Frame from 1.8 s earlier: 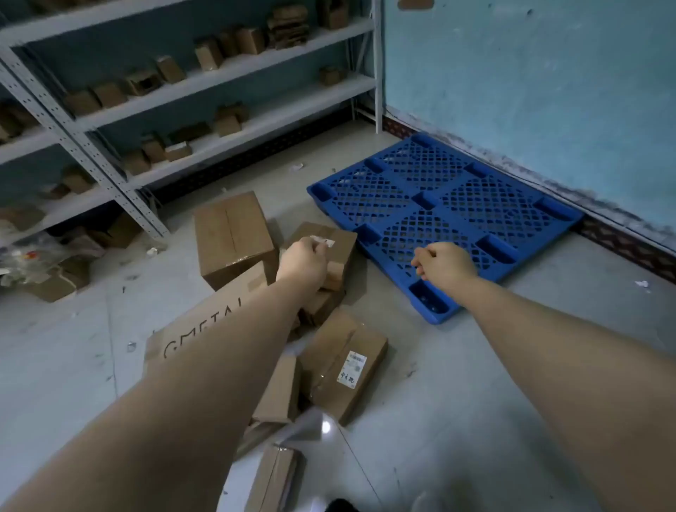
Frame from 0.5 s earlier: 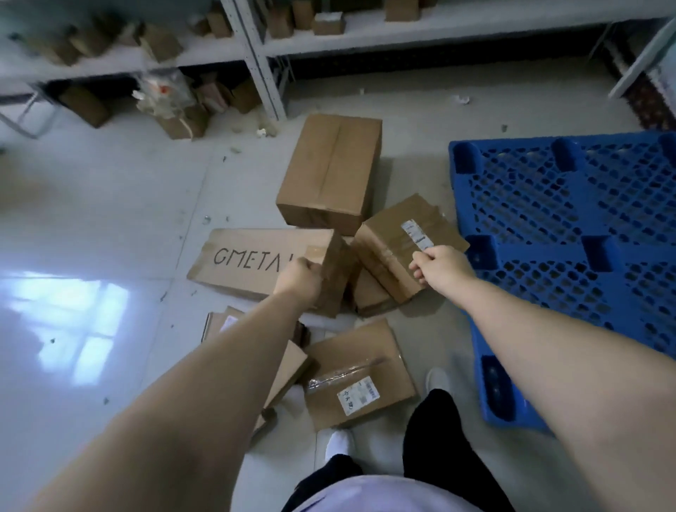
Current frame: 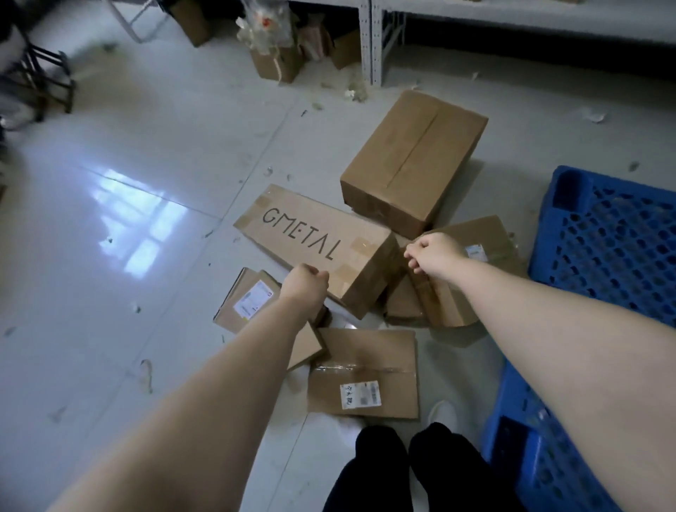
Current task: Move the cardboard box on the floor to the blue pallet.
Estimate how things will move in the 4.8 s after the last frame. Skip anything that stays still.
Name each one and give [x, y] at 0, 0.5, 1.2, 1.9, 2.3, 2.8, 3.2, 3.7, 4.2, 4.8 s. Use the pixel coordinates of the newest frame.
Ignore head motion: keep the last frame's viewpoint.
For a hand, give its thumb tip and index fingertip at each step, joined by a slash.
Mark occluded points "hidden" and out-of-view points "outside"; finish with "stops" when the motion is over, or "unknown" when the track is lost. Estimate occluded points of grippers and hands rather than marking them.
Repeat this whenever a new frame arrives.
long cardboard box marked GMETAL: [315, 243] [315, 243] [321, 241] [324, 248] [320, 236] [325, 214] [379, 219] [499, 297] [622, 439] [663, 472]
left hand: [323, 271]/[320, 273] [307, 256]/[307, 262] [315, 262]/[301, 271] [314, 266]/[308, 280] [303, 252]/[297, 266] [296, 230]/[290, 242] [328, 229]/[312, 241] [462, 310]/[434, 304] outside/[595, 477] outside
right hand: [410, 241]/[405, 257] [361, 223]/[362, 231] [354, 219]/[358, 211] [348, 226]/[354, 222] [345, 213]/[354, 210] [359, 191]/[376, 184] [422, 224]/[454, 219] [603, 374]/[643, 380] outside outside

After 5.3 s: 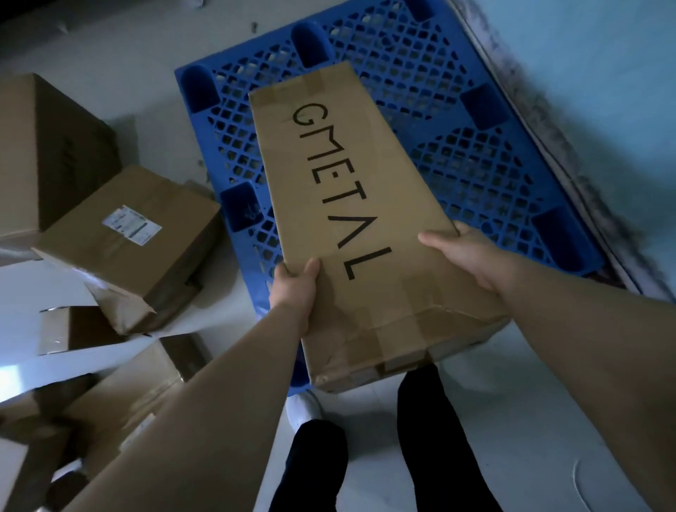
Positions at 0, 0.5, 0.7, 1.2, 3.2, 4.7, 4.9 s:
long cardboard box marked GMETAL: [357, 224] [374, 217] [378, 215] [385, 199] stops
square CHANDO cardboard box with white label: [132, 238] [132, 238] [132, 238] [132, 238] [132, 238] [143, 233] [155, 224]
left hand: [314, 255]/[300, 264] [366, 257]/[351, 262] [375, 271]/[357, 263] [296, 286]/[297, 275] [33, 250]/[42, 248] [36, 233]/[23, 218] [43, 228]/[29, 213]
right hand: [416, 230]/[433, 228] [445, 231]/[458, 225] [459, 246]/[470, 226] [343, 258]/[336, 258] [118, 253]/[124, 256] [142, 262]/[170, 256] [163, 255]/[178, 250]

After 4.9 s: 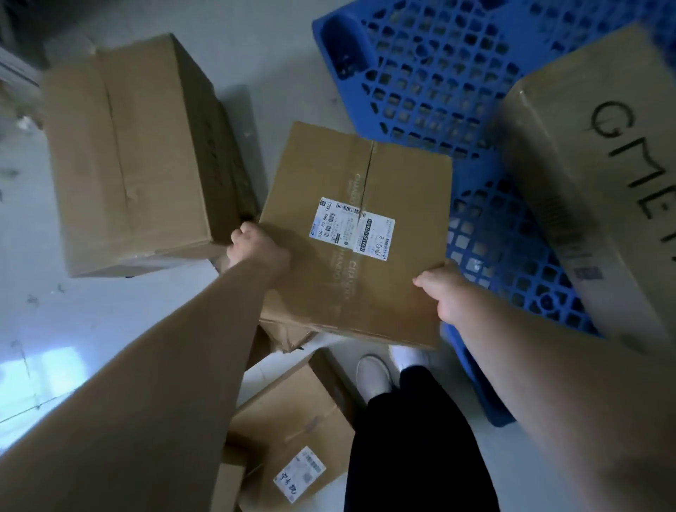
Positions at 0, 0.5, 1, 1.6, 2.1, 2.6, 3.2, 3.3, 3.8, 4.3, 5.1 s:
square CHANDO cardboard box with white label: [356, 232] [419, 223] [444, 224] [449, 201] [456, 189] stops
left hand: [276, 251]/[248, 231] [372, 268]/[344, 257] [450, 276]/[410, 281] [462, 258]/[419, 245] [462, 288]/[450, 277] [364, 335]/[355, 324] outside outside outside outside/[310, 495] [247, 506]/outside
right hand: [419, 279]/[425, 270] [502, 231]/[509, 215] [571, 239]/[593, 193] [580, 242]/[578, 216] [536, 277]/[525, 275] [430, 329]/[415, 329] [409, 456]/[396, 461] [396, 471]/[383, 479] [368, 503]/outside [356, 450]/[348, 460] [318, 407]/[312, 386]

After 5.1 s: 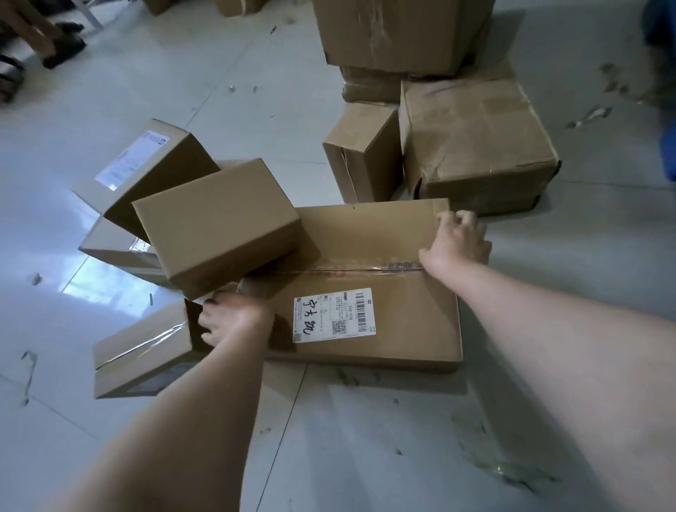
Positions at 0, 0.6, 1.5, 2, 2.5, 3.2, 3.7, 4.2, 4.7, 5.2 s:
flat cardboard box with handwritten label: [354, 283] [414, 279] [510, 238] [617, 216] outside outside outside outside outside outside
left hand: [248, 293]/[224, 302] [321, 278]/[290, 290] [407, 200]/[364, 215] [497, 122]/[421, 128] outside outside outside outside outside [487, 221]/[488, 224]
right hand: [427, 249]/[442, 214] [478, 265]/[518, 260] [646, 209]/outside outside unknown

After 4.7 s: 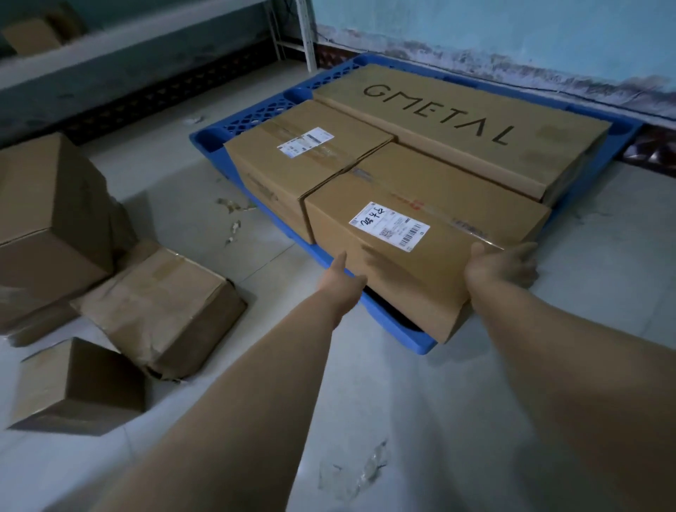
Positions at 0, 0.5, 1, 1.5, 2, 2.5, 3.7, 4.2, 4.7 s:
flat cardboard box with handwritten label: [423, 227] [410, 221] stops
large plain cardboard box: [48, 222] [48, 222] [48, 222] [48, 222] [48, 222] [48, 222] [48, 222] [67, 244] [76, 242]
left hand: [361, 274]/[341, 250] [201, 364]/[204, 364] [115, 445]/[132, 439] outside unknown
right hand: [475, 245]/[530, 246] [236, 299]/[227, 297] [184, 370]/[174, 367] outside outside outside outside [29, 181]/[62, 182] [32, 195]/[78, 193]

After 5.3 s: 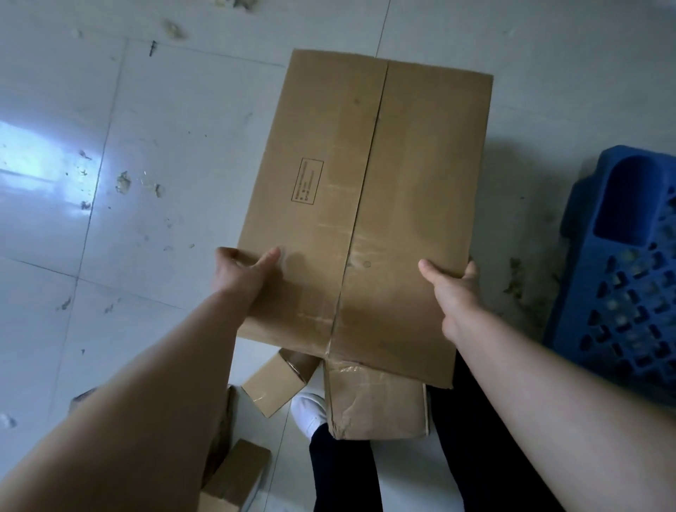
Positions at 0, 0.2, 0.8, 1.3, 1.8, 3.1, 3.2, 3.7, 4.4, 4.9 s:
large plain cardboard box: [368, 211] [381, 213] [458, 206] outside outside outside stops
left hand: [277, 246]/[240, 252] [290, 241]/[239, 243] [367, 296]/[258, 240] outside outside outside outside outside outside outside
right hand: [422, 258]/[467, 255] [452, 265]/[498, 267] outside outside outside outside outside outside outside outside

